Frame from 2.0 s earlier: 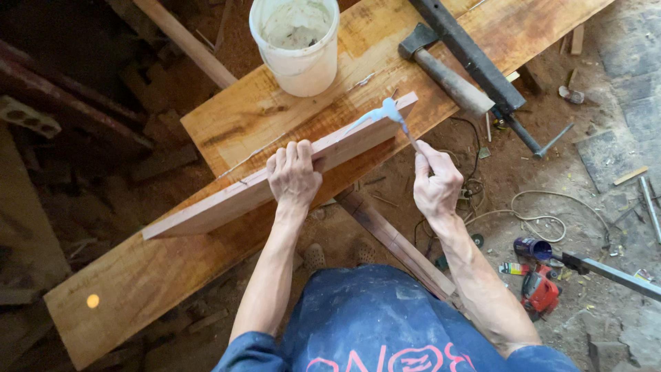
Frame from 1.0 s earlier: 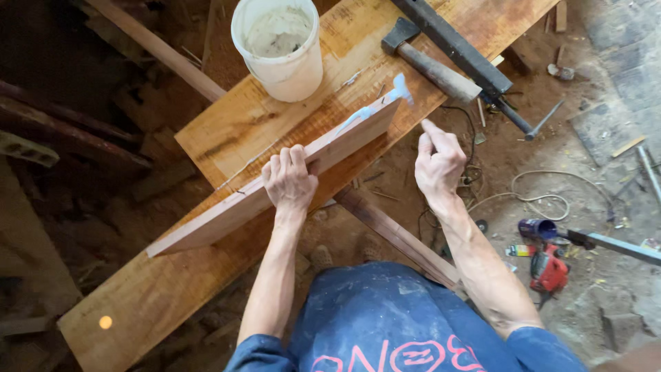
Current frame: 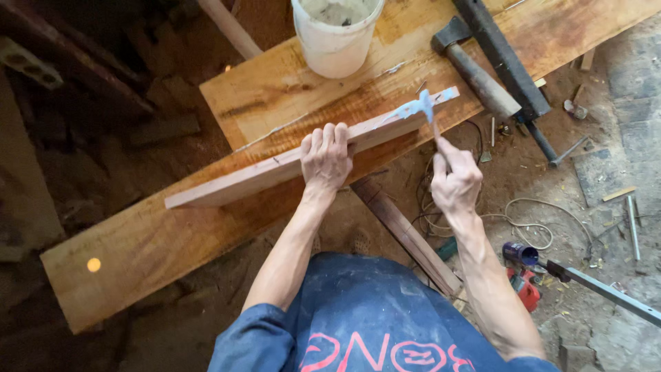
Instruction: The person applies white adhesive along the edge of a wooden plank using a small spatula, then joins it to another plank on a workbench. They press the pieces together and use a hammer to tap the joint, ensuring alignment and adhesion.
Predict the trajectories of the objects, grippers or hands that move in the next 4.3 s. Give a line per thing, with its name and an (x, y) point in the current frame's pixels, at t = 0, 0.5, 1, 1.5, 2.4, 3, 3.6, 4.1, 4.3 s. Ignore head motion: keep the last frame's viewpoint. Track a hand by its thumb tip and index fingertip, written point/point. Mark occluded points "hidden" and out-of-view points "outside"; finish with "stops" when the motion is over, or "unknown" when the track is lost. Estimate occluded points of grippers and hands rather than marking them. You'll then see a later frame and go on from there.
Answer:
pale wooden plank with glued edge: (310, 156) (315, 152) (319, 155) (326, 161) (328, 150) (323, 152) (331, 158) (347, 148) (348, 144)
small glue spatula: (434, 124) (433, 131) (482, 119) (466, 129) (433, 127) (446, 124) (412, 126) (424, 128) (452, 110)
left hand: (335, 145)/(340, 130) (344, 138)/(346, 127) (359, 142)/(346, 130) (349, 143)/(350, 132) (356, 135)/(357, 119) (346, 134)/(349, 123) (314, 148)/(314, 143) (327, 151)/(318, 127) (332, 148)/(323, 126)
right hand: (439, 153)/(440, 138) (445, 161)/(444, 145) (483, 145)/(488, 130) (477, 158)/(479, 141) (463, 136)/(457, 124) (476, 136)/(472, 125) (435, 143)/(431, 132) (442, 144)/(437, 131) (465, 136)/(465, 122)

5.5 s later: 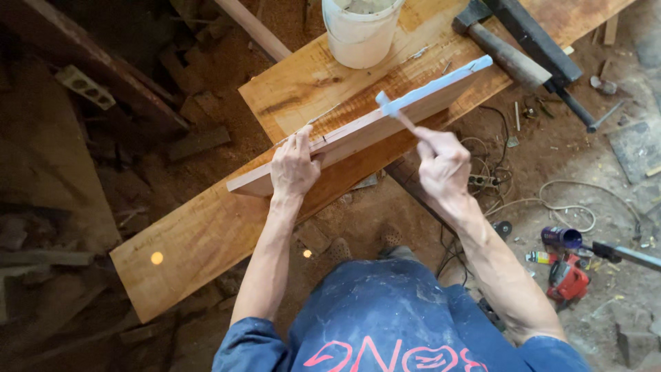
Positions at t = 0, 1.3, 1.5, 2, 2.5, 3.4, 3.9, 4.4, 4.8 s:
pale wooden plank with glued edge: (356, 134) (347, 148) (367, 139) (370, 129) (366, 137) (371, 131) (409, 111) (424, 106) (440, 114)
small glue spatula: (404, 120) (379, 167) (376, 154) (350, 171) (359, 164) (328, 175) (385, 16) (406, 13) (423, 11)
left hand: (321, 156)/(308, 126) (299, 173)/(286, 161) (295, 175)/(282, 164) (301, 170)/(290, 157) (301, 169)/(292, 158) (306, 168)/(294, 152) (330, 151)/(309, 147) (335, 145)/(315, 133) (333, 155)/(305, 123)
right hand: (422, 141)/(418, 127) (387, 187)/(385, 171) (384, 180)/(381, 164) (359, 198)/(358, 178) (375, 194)/(372, 175) (346, 197)/(339, 178) (411, 29)/(408, 22) (376, 36)/(375, 33) (455, 8)/(448, 5)

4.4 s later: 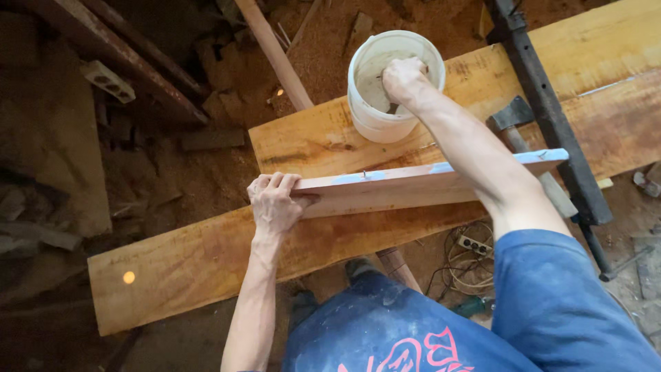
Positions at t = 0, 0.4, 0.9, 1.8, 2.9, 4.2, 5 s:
pale wooden plank with glued edge: (413, 188) (426, 203) (403, 176) (400, 200) (406, 198) (400, 200) (371, 202)
small glue spatula: (421, 93) (439, 95) (364, 210) (310, 232) (334, 216) (273, 218) (314, 227)
left hand: (316, 198)/(299, 182) (312, 206)/(290, 171) (293, 202)/(282, 192) (298, 212)/(288, 198) (300, 214)/(292, 198) (295, 210)/(287, 200) (266, 223)/(256, 215)
right hand: (394, 92)/(393, 88) (470, 104)/(466, 97) (373, 234)/(375, 221) (329, 251)/(326, 237) (334, 248)/(340, 234) (282, 248)/(279, 233) (318, 254)/(317, 239)

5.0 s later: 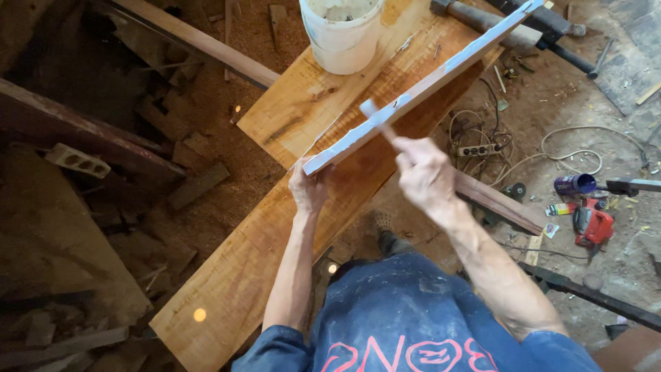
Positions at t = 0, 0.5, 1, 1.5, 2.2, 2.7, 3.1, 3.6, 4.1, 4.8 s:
pale wooden plank with glued edge: (423, 93) (422, 102) (448, 86) (477, 68) (473, 65) (464, 55) (468, 60) (461, 75) (460, 76) (446, 90)
small glue spatula: (386, 129) (389, 145) (447, 105) (423, 112) (404, 99) (411, 84) (397, 123) (553, 37) (560, 38) (594, 64)
left hand: (331, 162)/(318, 158) (332, 164)/(319, 158) (353, 152)/(340, 144) (370, 133)/(356, 125) (368, 130)/(355, 116) (360, 124)/(348, 116) (362, 118)/(342, 98) (369, 131)/(340, 121) (366, 129)/(339, 121) (362, 155)/(340, 147)
right hand: (401, 153)/(394, 138) (404, 166)/(398, 153) (461, 125)/(459, 111) (434, 141)/(434, 123) (412, 130)/(408, 114) (419, 109)/(415, 94) (424, 133)/(416, 121) (561, 67)/(561, 49) (563, 75)/(562, 57) (590, 79)/(575, 80)

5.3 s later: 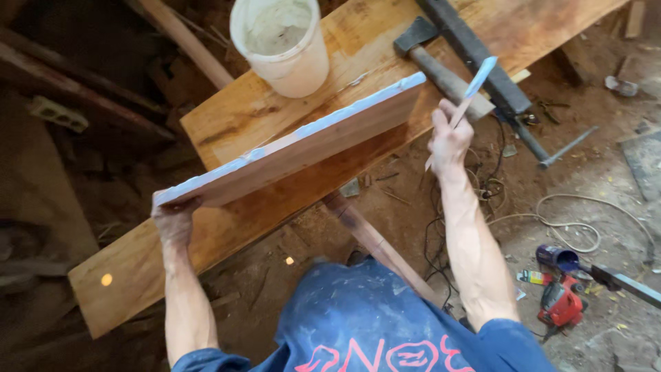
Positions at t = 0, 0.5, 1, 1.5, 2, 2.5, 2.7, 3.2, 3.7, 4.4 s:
pale wooden plank with glued edge: (297, 151) (298, 160) (290, 159) (304, 152) (297, 154) (288, 154) (269, 148) (249, 136) (238, 131) (265, 153)
small glue spatula: (463, 104) (440, 106) (421, 126) (403, 130) (403, 157) (389, 168) (418, 135) (311, 28) (329, 87) (353, 164)
left hand: (200, 197)/(181, 190) (192, 210)/(125, 184) (362, 143)/(361, 104) (342, 142)/(337, 124) (332, 142)/(328, 127) (326, 141)/(325, 123) (317, 130)/(315, 116) (319, 122)/(318, 103) (318, 122)/(318, 104) (295, 145)/(299, 130)
right hand: (438, 110)/(439, 101) (413, 122)/(413, 116) (398, 137)/(397, 128) (397, 155)/(404, 134) (402, 178)/(405, 156) (392, 183)/(392, 165) (422, 159)/(420, 145) (325, 29)/(326, 29) (305, 46)/(301, 42) (357, 190)/(357, 179)

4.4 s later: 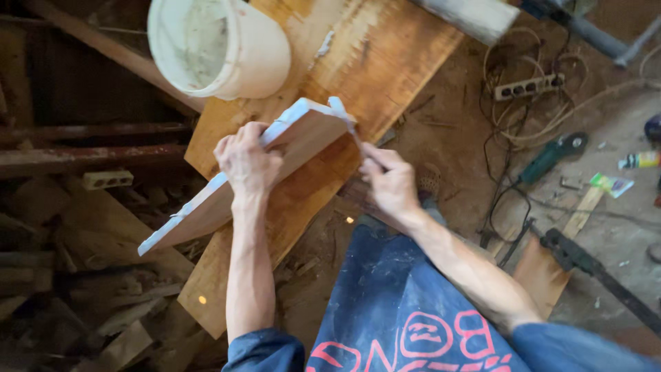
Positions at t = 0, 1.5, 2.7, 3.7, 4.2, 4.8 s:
pale wooden plank with glued edge: (246, 180) (228, 185) (221, 188) (185, 186) (178, 202) (176, 198)
small glue spatula: (352, 129) (329, 137) (323, 117) (26, 67) (9, 52) (9, 52)
wooden-handled hatchet hammer: (460, 10) (460, 10) (460, 10) (460, 10) outside (380, 37)
left hand: (275, 147)/(268, 130) (254, 157)/(249, 142) (244, 156)/(237, 144) (247, 134)/(242, 122) (243, 145)/(234, 135) (231, 143)/(203, 137)
right hand: (367, 162)/(363, 146) (337, 170)/(336, 153) (342, 140)/(338, 125) (140, 16)/outside outside (421, 75)/(399, 62)

